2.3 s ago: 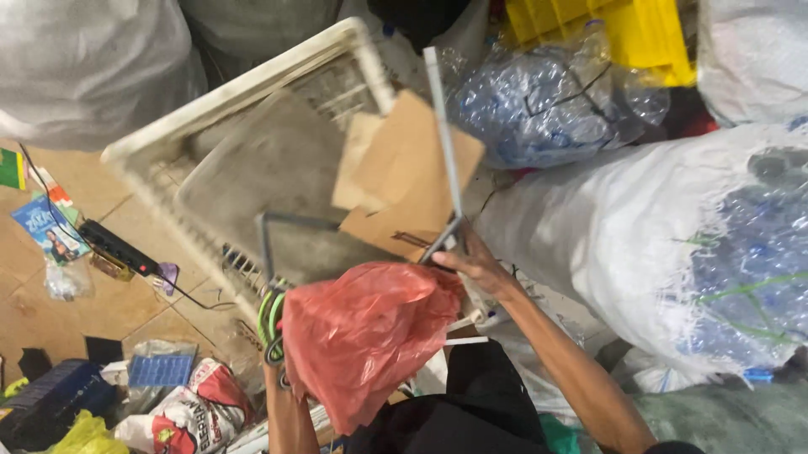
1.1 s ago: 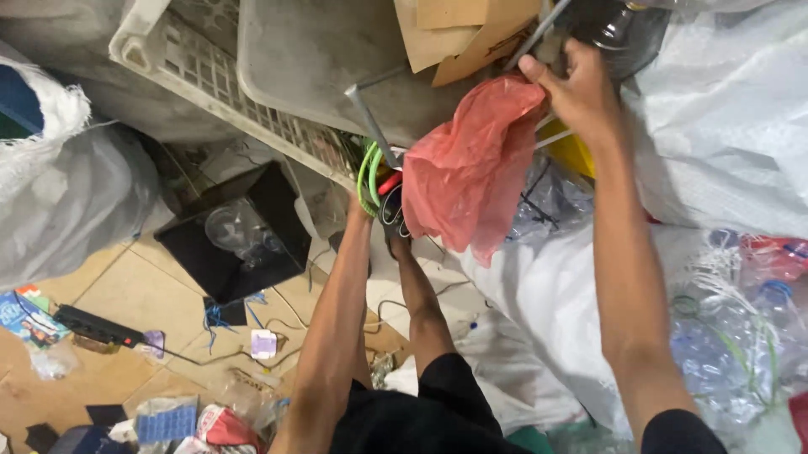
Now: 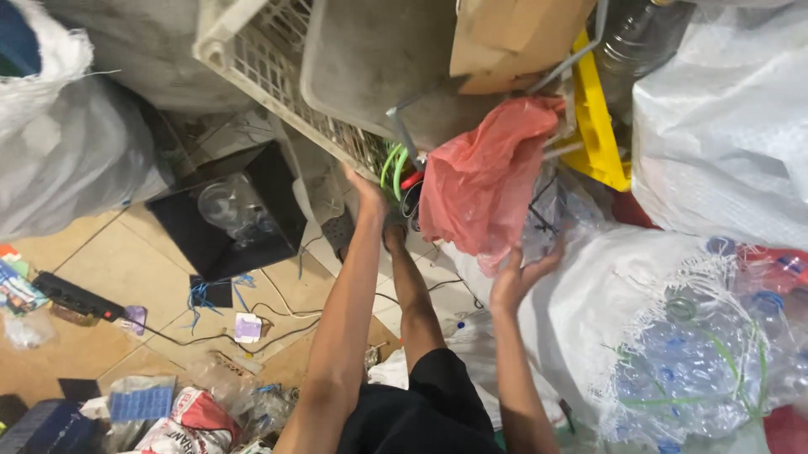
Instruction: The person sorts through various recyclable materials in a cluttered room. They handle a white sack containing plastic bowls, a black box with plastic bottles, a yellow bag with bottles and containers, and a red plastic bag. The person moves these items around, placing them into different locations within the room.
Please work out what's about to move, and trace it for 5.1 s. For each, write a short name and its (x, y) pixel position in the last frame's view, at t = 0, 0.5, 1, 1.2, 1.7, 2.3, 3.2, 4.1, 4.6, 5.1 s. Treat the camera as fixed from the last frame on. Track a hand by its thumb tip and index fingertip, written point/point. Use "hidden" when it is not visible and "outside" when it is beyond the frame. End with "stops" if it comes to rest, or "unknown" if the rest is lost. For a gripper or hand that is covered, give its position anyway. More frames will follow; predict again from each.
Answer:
cream plastic crate loaded with red bag, cardboard and hangers: (391, 76) (394, 71) (388, 82) (392, 85) (411, 99) (360, 178) stops
black box with plastic bottles: (230, 212) (230, 212) (230, 212) (230, 212) (230, 212) (230, 212) (208, 207) (280, 190) (319, 156) (315, 166)
left hand: (341, 153)/(365, 136) (334, 146)/(350, 119) (334, 153)/(348, 130) (338, 155)/(355, 134) (323, 157)/(342, 142) (305, 245)/(304, 233) (190, 239)/(186, 237) (226, 170)/(222, 167) (293, 131)/(294, 118) (293, 173)/(290, 147)
right hand: (517, 239)/(559, 231) (516, 233)/(529, 220) (511, 217)/(538, 217) (497, 234)/(550, 228) (470, 266)/(530, 252) (422, 275)/(426, 258) (285, 234)/(289, 224) (319, 247)/(325, 248) (357, 205)/(364, 205) (374, 215)/(380, 212)

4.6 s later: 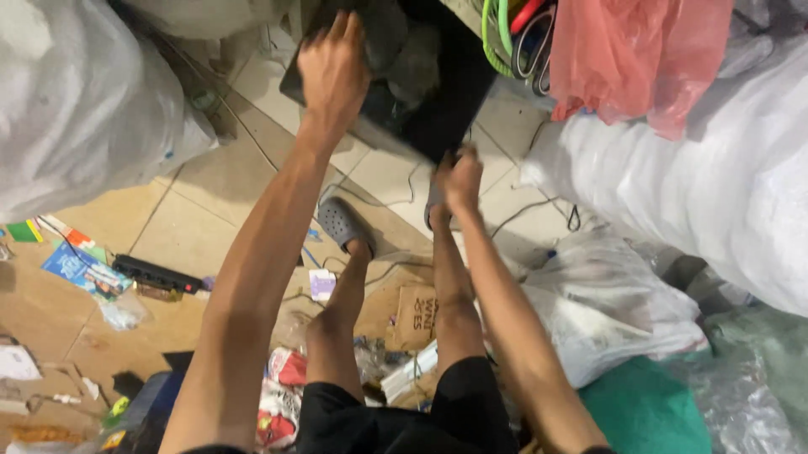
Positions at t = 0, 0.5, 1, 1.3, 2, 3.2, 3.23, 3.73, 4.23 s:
cream plastic crate loaded with red bag, cardboard and hangers: (549, 32) (549, 32) (549, 32) (549, 32) outside outside outside outside outside
black box with plastic bottles: (398, 69) (391, 92) (428, 126) (428, 152) stops
left hand: (352, 47)/(351, 23) (358, 115)/(350, 74) (395, 164)/(387, 152) (362, 153)/(359, 136) outside outside outside outside (260, 9)/(280, 9)
right hand: (444, 149)/(452, 148) (463, 162)/(472, 156) (503, 152)/(506, 139) (505, 153)/(508, 139) (586, 125)/(579, 111) (499, 100)/(503, 89) (501, 102)/(506, 90) (499, 98)/(512, 74) (499, 120)/(502, 103)

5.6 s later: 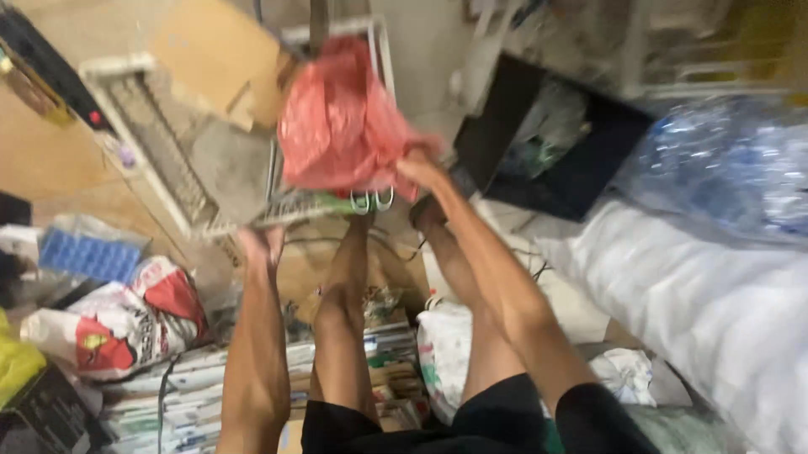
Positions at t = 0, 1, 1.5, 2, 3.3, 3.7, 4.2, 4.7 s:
cream plastic crate loaded with red bag, cardboard and hangers: (240, 132) (272, 138) stops
black box with plastic bottles: (553, 139) (553, 139) (553, 139) (553, 139) (553, 139) (553, 139) (561, 222) (554, 334)
white mesh basket with small tray inside: (701, 44) (701, 44) (667, 61) (605, 92) (168, 182) (217, 189) stops
left hand: (241, 217)/(260, 205) (369, 227)/(364, 218) (589, 108)/(528, 69) (560, 156)/(538, 122) (221, 221)/(230, 219) (267, 269)/(283, 264) (504, 228)/(471, 223) (435, 324)/(428, 312)
right hand: (389, 165)/(395, 171) (719, 156)/outside unknown

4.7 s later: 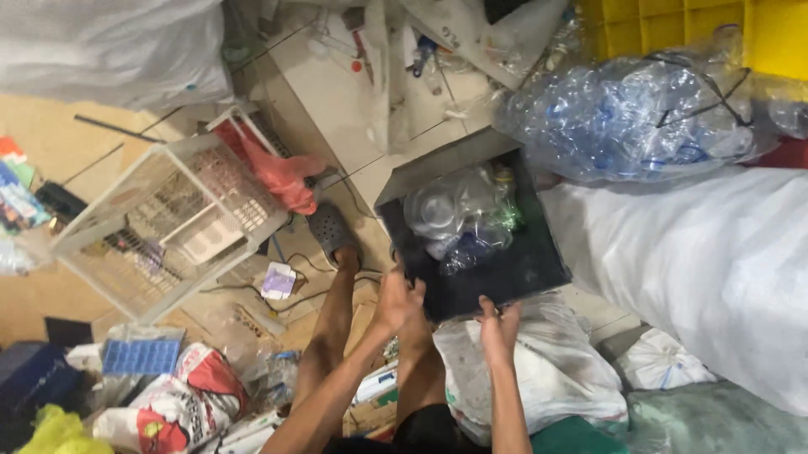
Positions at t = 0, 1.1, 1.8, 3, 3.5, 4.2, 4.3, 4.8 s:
black box with plastic bottles: (470, 224) (294, 54) (311, 55) (338, 68) stops
clear bag of plastic bottles tied with black string: (638, 113) (638, 113) (638, 113) (660, 111) (536, 34) (519, 60) stops
left hand: (419, 286)/(409, 277) (321, 147)/(325, 149) (333, 133)/(339, 132) (542, 226)/(517, 148) (510, 148)/(495, 128) (467, 94)/(422, 9) (477, 85)/outside (449, 109)/(423, 56)
right hand: (479, 297)/(497, 285) (483, 153)/(493, 128) (682, 102)/(725, 74) (726, 105)/(724, 118) (508, 61)/(513, 26) (503, 147)/(540, 116) (498, 160)/(523, 137) (519, 201)/(517, 197)

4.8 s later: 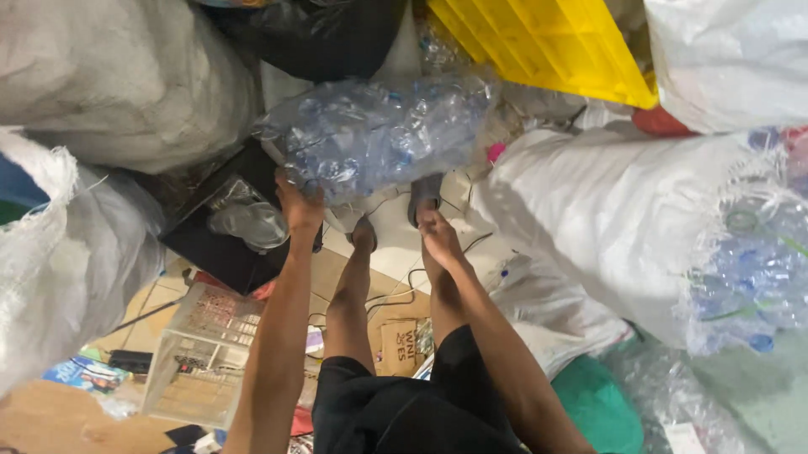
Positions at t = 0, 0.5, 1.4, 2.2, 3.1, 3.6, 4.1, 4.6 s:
black box with plastic bottles: (236, 224) (236, 224) (236, 224) (236, 224) (216, 233) (192, 299) (423, 76) (443, 87)
left hand: (324, 192)/(279, 168) (328, 178)/(274, 147) (364, 194)/(325, 154) (275, 357)/(267, 350) (201, 288)/(181, 279) (153, 392)/(143, 392) (318, 104)/(317, 76) (356, 101)/(364, 49)
right hand: (423, 228)/(424, 221) (428, 194)/(437, 188) (409, 162)/(447, 140) (337, 260)/(335, 238) (288, 229)/(291, 223) (300, 288)/(312, 278) (472, 162)/(474, 162) (490, 178)/(483, 174)

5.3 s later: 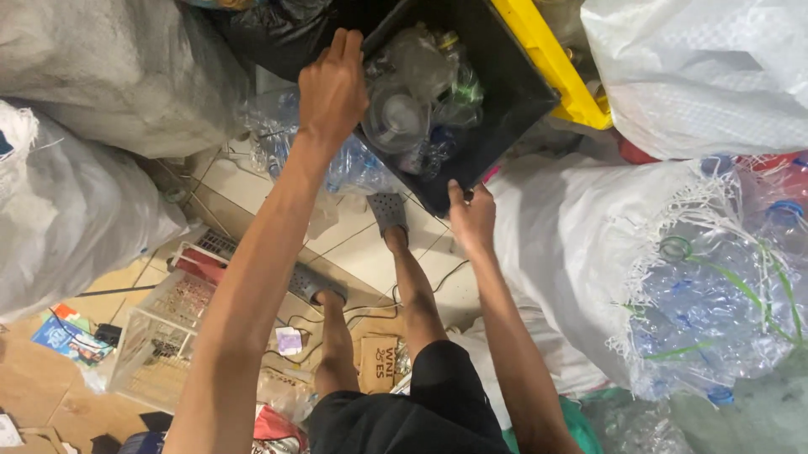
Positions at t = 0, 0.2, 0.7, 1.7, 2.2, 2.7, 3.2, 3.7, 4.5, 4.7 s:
white mesh basket with small tray inside: (164, 334) (164, 334) (164, 334) (206, 355) (214, 365) (168, 357) (21, 126) outside outside (97, 27)
left hand: (358, 75)/(356, 45) (361, 67)/(339, 29) (236, 314)/(204, 307) (230, 390)/(223, 408) (196, 420)/(192, 427) (153, 428)/(172, 430) outside/(4, 253) (29, 131)/(60, 135) (98, 164)/(104, 142) (157, 260)/(186, 232)
right hand: (452, 183)/(457, 182) (475, 176)/(498, 165) (394, 271)/(419, 245) (235, 329)/(226, 318) (271, 316)/(272, 314) (249, 297)/(254, 279) outside outside (310, 13)/outside (235, 153)/(238, 91)

